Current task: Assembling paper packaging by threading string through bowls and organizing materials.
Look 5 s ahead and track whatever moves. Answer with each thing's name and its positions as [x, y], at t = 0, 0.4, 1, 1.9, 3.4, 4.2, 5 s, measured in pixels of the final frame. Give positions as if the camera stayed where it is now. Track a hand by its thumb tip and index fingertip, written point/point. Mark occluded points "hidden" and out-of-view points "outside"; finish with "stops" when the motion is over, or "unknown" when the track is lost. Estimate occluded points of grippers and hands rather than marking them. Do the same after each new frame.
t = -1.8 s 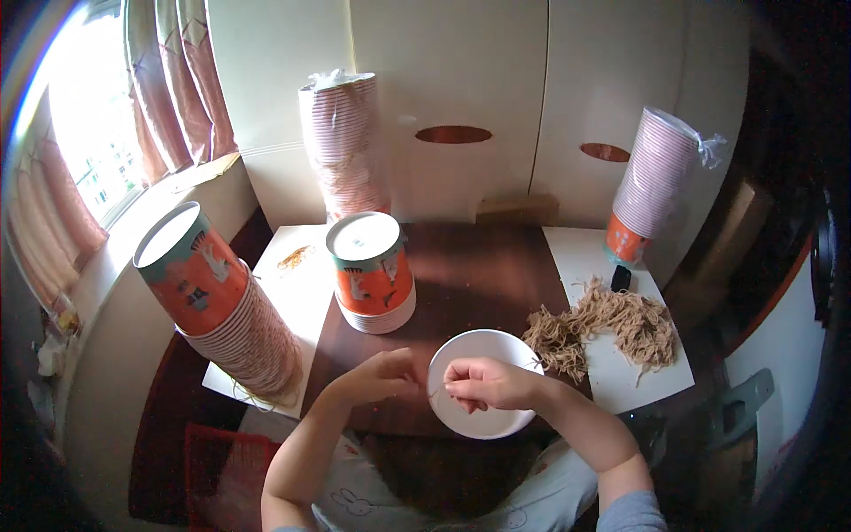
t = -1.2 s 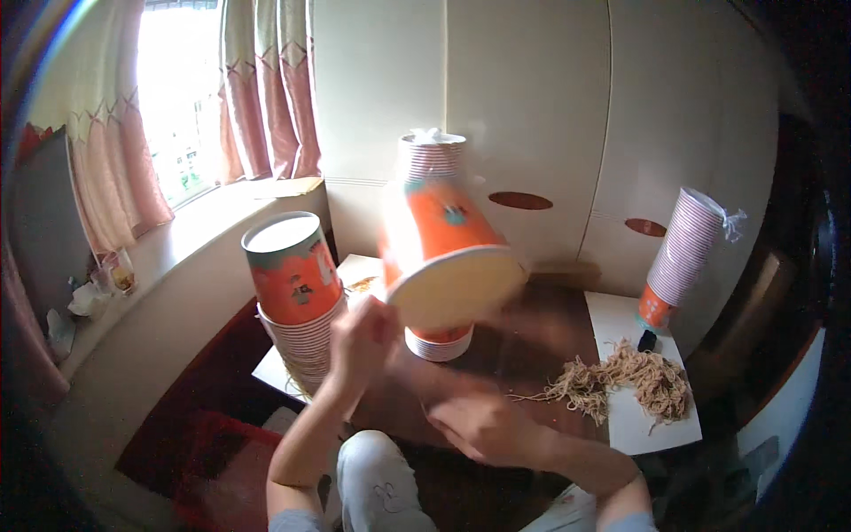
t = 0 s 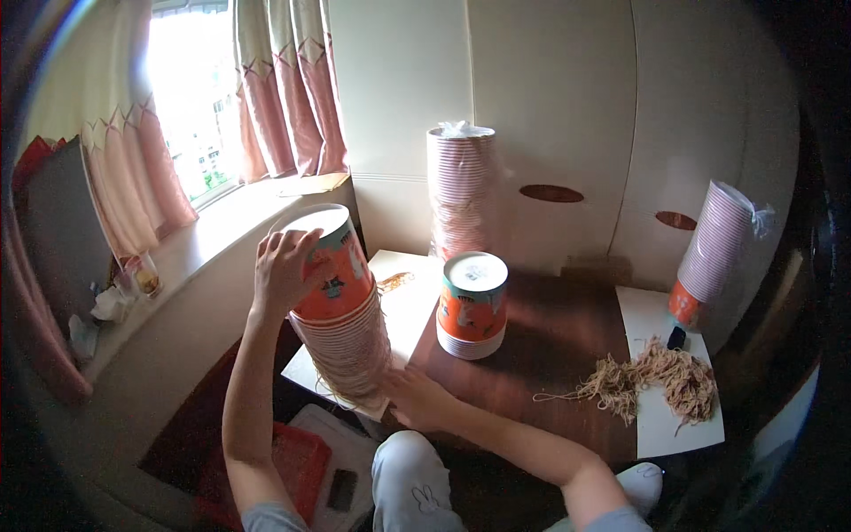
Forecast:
orange printed paper bucket: [323, 263] [337, 267] [345, 264] stops
orange printed paper bucket: [473, 297] [473, 297] [482, 291] [534, 235] [581, 374] [510, 393] [550, 414]
left hand: [334, 267]/[319, 229] [348, 260]/[329, 221] [478, 296]/[480, 279] [518, 222]/[520, 218] [523, 363]/[527, 363] [470, 364]/[468, 368] [509, 395]/[505, 394]
right hand: [398, 411]/[381, 381] [510, 481]/[497, 463] [526, 459]/[524, 453] [539, 460]/[537, 454] [613, 390]/[620, 359] [582, 374]/[582, 375] [623, 318]/[621, 318]

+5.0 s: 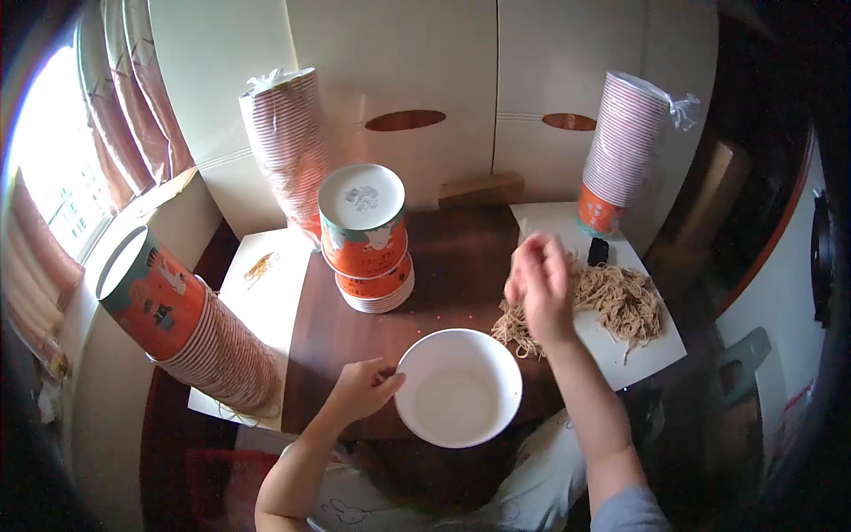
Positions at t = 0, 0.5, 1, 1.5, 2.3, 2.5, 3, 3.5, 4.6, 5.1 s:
piece of twine: hidden [506, 357] [504, 354] [504, 355] [413, 375] [410, 376] [401, 366] [400, 353] [399, 378] [403, 368]
left hand: [399, 375]/[397, 372] [394, 381]/[404, 375] [395, 383]/[406, 374] [398, 382]/[406, 375] [338, 355]/[337, 359] [382, 363]/[384, 365] [409, 373]/[410, 372] [397, 363]/[397, 366] [393, 385]/[391, 376] [390, 371]/[391, 359]
right hand: [516, 257]/[513, 257] [423, 378]/[428, 372] [420, 374]/[425, 370] [419, 375]/[424, 371] [425, 378]/[433, 371] [425, 375]/[430, 369] [423, 369]/[425, 362] [415, 380]/[423, 377] [409, 370]/[414, 357] [409, 367]/[415, 356]

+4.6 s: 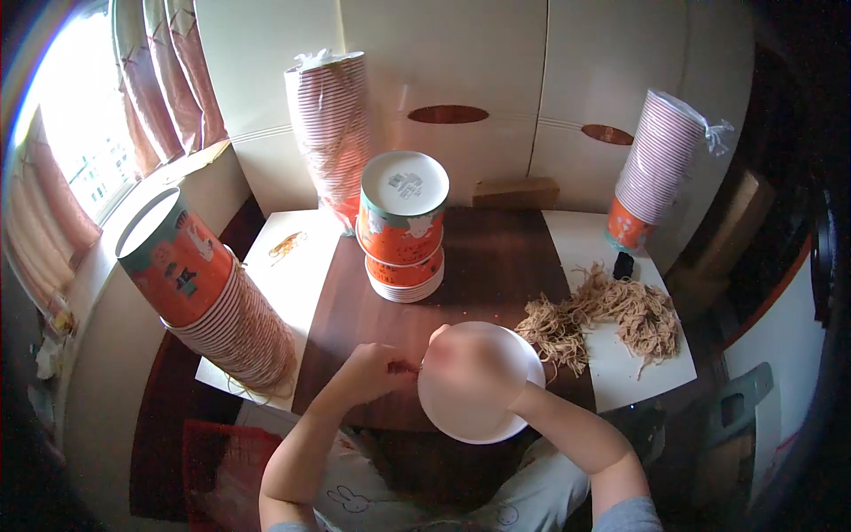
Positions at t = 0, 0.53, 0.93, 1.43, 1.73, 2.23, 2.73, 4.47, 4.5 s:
left hand: [412, 376]/[410, 366] [411, 361]/[413, 349] [420, 367]/[422, 352] [419, 364]/[415, 333] [413, 362]/[410, 350] [424, 359]/[427, 362] [419, 357]/[419, 357] [411, 346]/[408, 333] [410, 346]/[407, 334]

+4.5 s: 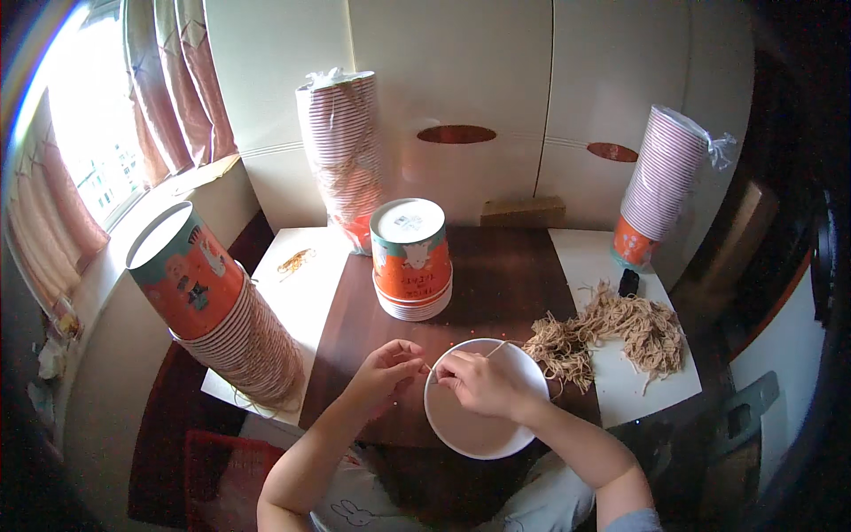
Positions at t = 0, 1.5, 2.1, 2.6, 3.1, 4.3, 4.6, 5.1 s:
orange printed paper bucket: [487, 399] [481, 398] [478, 399] [476, 397] [479, 397] [432, 349] stops
piece of twine: [433, 371] [437, 369] [436, 361] [429, 361] [439, 349] [462, 346] [459, 347] [464, 352]
left hand: [419, 364]/[416, 352] [442, 378]/[435, 349] [434, 374]/[429, 364] [415, 373]/[412, 367] [413, 380]/[409, 367] [465, 381]/[478, 369] [453, 374]/[463, 371] [459, 386]/[455, 380]
right hand: [443, 379]/[442, 373] [448, 364]/[448, 359] [443, 364]/[445, 354] [434, 353]/[439, 341] [449, 335]/[455, 323] [510, 301]/[504, 300] [496, 309]/[492, 307] [480, 313]/[474, 312]

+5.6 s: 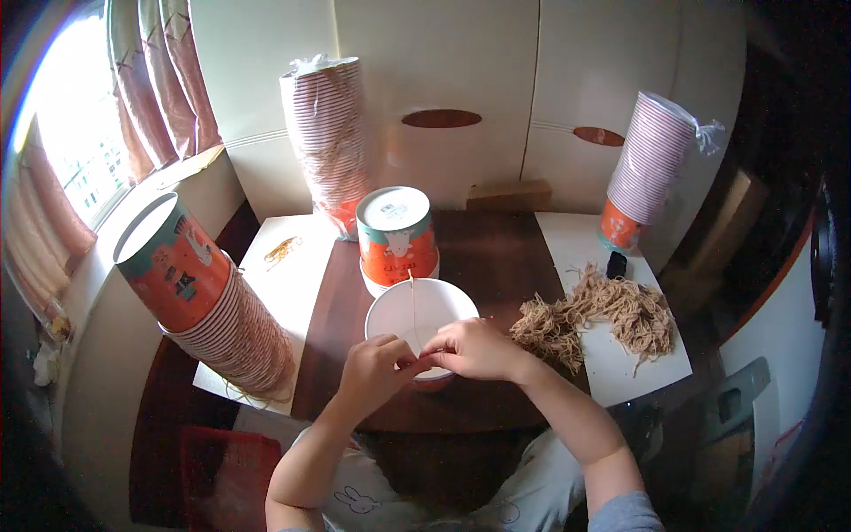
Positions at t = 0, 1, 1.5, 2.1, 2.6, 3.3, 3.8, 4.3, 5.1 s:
orange printed paper bucket: [422, 331] [446, 336] [445, 333] [452, 331] [452, 329] [435, 347] [435, 350] [452, 344] [453, 340]
piece of twine: [415, 319] [470, 308] [465, 303] [471, 296] [474, 294] [419, 362] [431, 343] [433, 337] [452, 332]
left hand: [425, 367]/[408, 361] [408, 389]/[413, 385] [409, 385]/[413, 380] [400, 369]/[399, 355] [423, 377]/[424, 372] [377, 348]/[380, 358] [419, 368]/[419, 355] [430, 349]/[433, 347] [415, 354]/[412, 356]
right hand: [428, 360]/[423, 353] [444, 378]/[436, 375] [434, 384]/[433, 380] [441, 369]/[433, 368] [442, 383]/[432, 372] [442, 333]/[430, 316] [442, 335]/[418, 315] [437, 343]/[424, 318] [440, 377]/[424, 357]

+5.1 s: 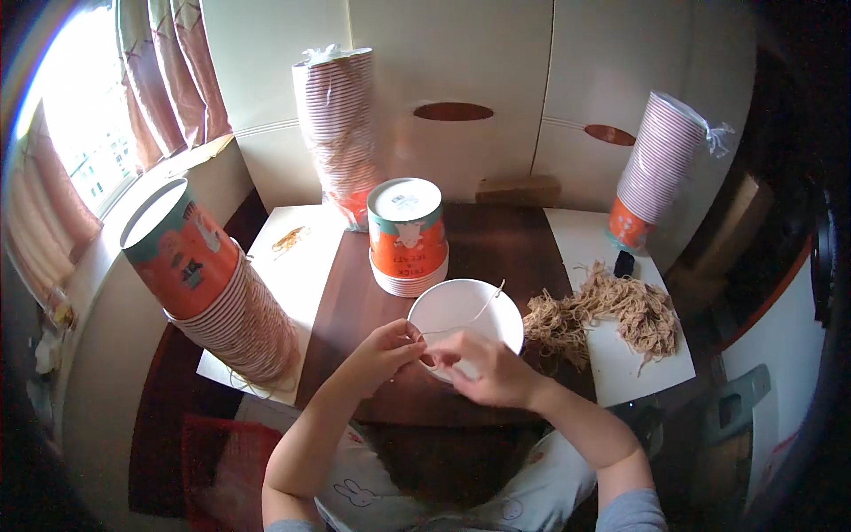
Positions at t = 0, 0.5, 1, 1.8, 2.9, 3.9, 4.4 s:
piece of twine: [463, 325] [460, 330] [436, 345] [430, 356] stops
left hand: [424, 345]/[421, 348] [431, 354]/[426, 350] [426, 351]/[423, 344] [418, 368]/[418, 358] [423, 363]/[422, 355] [422, 357]/[420, 356] [424, 365]/[424, 360]
right hand: [449, 369]/[434, 348] [441, 368]/[445, 355] [434, 358]/[438, 338] stops

